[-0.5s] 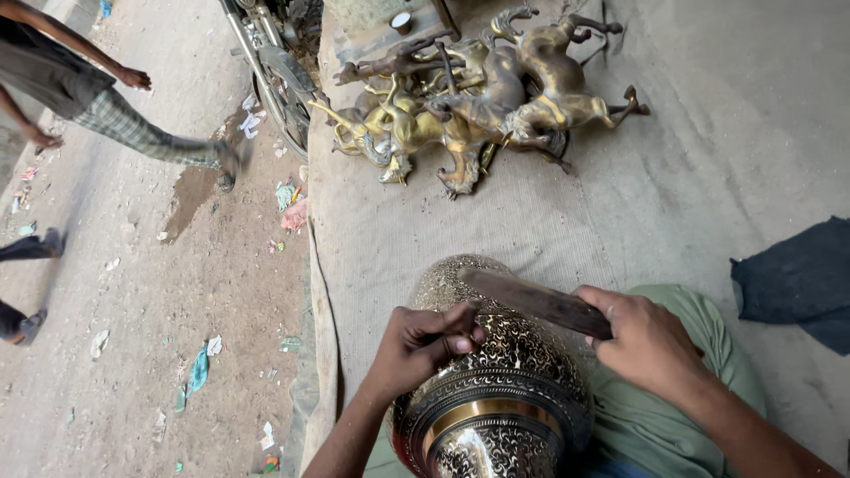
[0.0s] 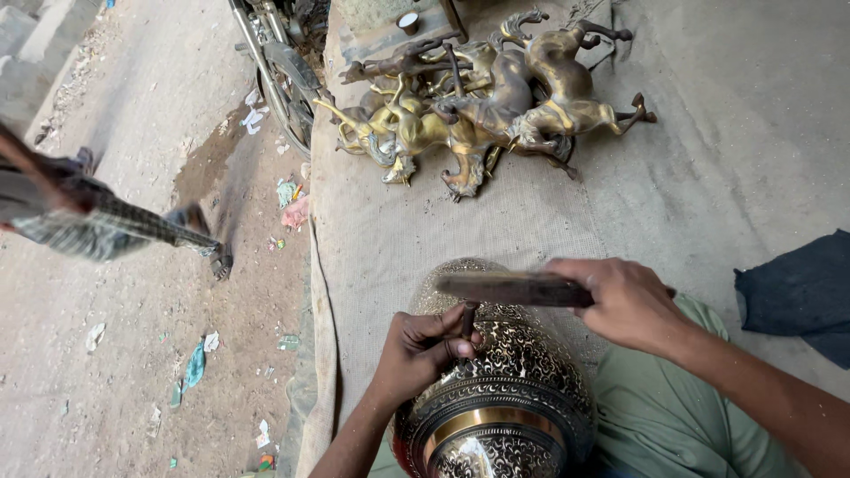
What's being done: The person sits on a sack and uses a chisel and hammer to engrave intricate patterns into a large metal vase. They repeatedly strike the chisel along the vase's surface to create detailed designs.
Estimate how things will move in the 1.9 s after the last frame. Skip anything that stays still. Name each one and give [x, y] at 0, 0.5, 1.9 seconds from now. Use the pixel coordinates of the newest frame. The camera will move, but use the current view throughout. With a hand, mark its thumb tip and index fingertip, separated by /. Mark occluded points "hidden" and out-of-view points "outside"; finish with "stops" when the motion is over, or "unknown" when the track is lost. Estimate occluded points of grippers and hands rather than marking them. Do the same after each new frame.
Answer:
dark wooden mallet stick: [529, 288] [549, 248] [538, 281]
right hand: [556, 311]/[544, 278] [562, 311]/[546, 284] [571, 317]/[557, 294]

